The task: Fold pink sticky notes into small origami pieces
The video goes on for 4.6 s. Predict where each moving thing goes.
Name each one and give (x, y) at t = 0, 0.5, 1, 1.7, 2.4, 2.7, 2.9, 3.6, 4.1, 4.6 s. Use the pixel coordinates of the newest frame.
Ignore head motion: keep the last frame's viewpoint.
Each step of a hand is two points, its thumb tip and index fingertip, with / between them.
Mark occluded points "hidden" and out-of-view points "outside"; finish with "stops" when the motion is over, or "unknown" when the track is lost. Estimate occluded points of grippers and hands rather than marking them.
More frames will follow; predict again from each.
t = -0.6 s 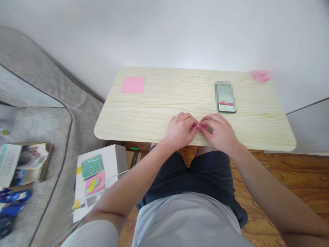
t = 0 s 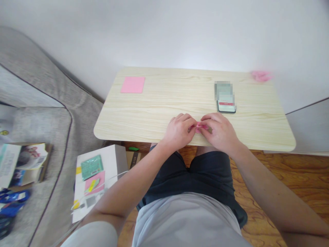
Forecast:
right hand: (200, 128)/(199, 127) (201, 127)/(200, 128) (200, 128)/(200, 128) (197, 128)/(197, 127) (199, 128)/(197, 129) (201, 126)/(198, 125) (202, 131)/(199, 129) (200, 132)/(198, 131) (208, 132)/(203, 127) (203, 133)/(199, 131)

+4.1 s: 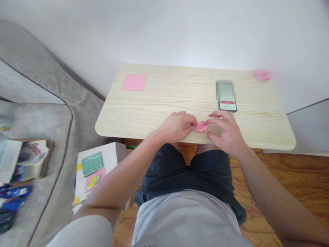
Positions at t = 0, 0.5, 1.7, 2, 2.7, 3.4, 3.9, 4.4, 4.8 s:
folded pink sticky note: (202, 127) (200, 127) (200, 126) (200, 125) (200, 124) (200, 124) (200, 122) (199, 120) (197, 116)
left hand: (193, 127)/(196, 129) (194, 129)/(195, 129) (193, 126)/(193, 126) (194, 126)/(194, 127) (200, 127)/(199, 126) (199, 126)/(197, 123) (202, 126)/(200, 123) (199, 122)/(198, 121) (193, 121)/(195, 116)
right hand: (209, 130)/(204, 125) (204, 131)/(200, 129) (205, 129)/(206, 128) (206, 127)/(207, 127) (204, 128)/(205, 125) (203, 125)/(206, 120) (201, 126)/(201, 123) (201, 123)/(202, 124) (203, 119)/(202, 115)

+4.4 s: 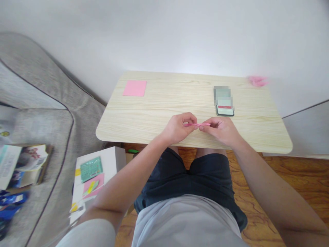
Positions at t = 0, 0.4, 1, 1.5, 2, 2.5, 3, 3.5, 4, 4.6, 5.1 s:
folded pink sticky note: (198, 124) (196, 120) (193, 129) (193, 131) (192, 129) (191, 129) (191, 128) (195, 125) (200, 97) (195, 84) (192, 90)
left hand: (197, 127)/(196, 126) (192, 125)/(194, 121) (187, 130)/(191, 125) (189, 127)/(191, 129) (185, 129)/(190, 128) (188, 129)/(192, 128) (188, 129)/(192, 128) (188, 129)/(194, 125) (192, 104)/(193, 103) (193, 89)/(192, 93) (189, 92)/(188, 92)
right hand: (199, 127)/(201, 128) (201, 124)/(200, 119) (196, 129)/(197, 127) (199, 129)/(196, 128) (196, 129)/(195, 130) (193, 130)/(194, 132) (193, 130)/(195, 132) (199, 125)/(197, 127) (201, 103)/(204, 86) (193, 90)/(194, 85) (190, 94)/(191, 90)

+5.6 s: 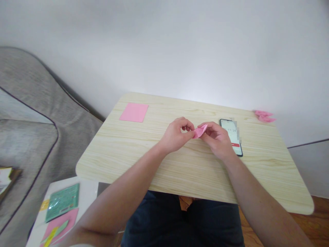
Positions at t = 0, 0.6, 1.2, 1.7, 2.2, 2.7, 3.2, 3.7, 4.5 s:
folded pink sticky note: (200, 131) (198, 130) (199, 133) (199, 138) (199, 137) (198, 136) (198, 136) (200, 134) (200, 135)
left hand: (194, 133)/(194, 132) (195, 132)/(195, 135) (197, 136)/(194, 139) (200, 139)/(193, 144) (197, 135)/(199, 136) (198, 135)/(199, 137) (198, 136)/(200, 140) (200, 135)/(203, 135) (196, 132)/(197, 136)
right hand: (198, 134)/(199, 128) (215, 131)/(222, 137) (215, 130)/(222, 137) (212, 129)/(221, 136) (217, 125)/(224, 135) (215, 127)/(222, 135) (218, 128)/(221, 134) (215, 130)/(219, 132) (214, 131)/(217, 133)

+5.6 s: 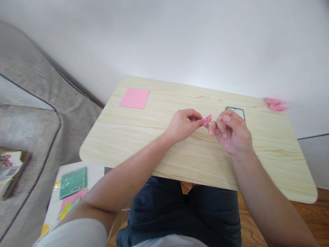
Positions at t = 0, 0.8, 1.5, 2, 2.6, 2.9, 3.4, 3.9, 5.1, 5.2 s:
folded pink sticky note: (206, 120) (200, 130) (199, 130) (200, 130) (200, 130) (200, 129) (202, 130) (202, 130) (199, 130) (199, 130)
left hand: (206, 121)/(203, 122) (198, 126)/(203, 128) (195, 127)/(197, 129) stops
right hand: (226, 116)/(224, 121) (202, 132)/(200, 133) (201, 134)/(198, 135) (204, 130)/(201, 129) (199, 130)/(198, 130) (199, 129)/(198, 130) (212, 132)/(208, 130) (210, 131)/(208, 130) (200, 130)/(200, 132) (199, 130)/(200, 131)

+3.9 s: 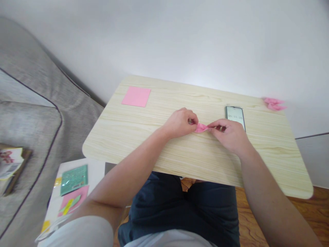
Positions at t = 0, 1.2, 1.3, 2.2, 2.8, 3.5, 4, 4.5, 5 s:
right hand: (210, 129)/(208, 128) (201, 128)/(201, 130) (200, 128)/(200, 129) (199, 128)/(199, 129) (197, 128)/(200, 129) (198, 126)/(199, 128) (198, 127)/(199, 128) (198, 127)/(198, 127) (199, 131)/(203, 133)

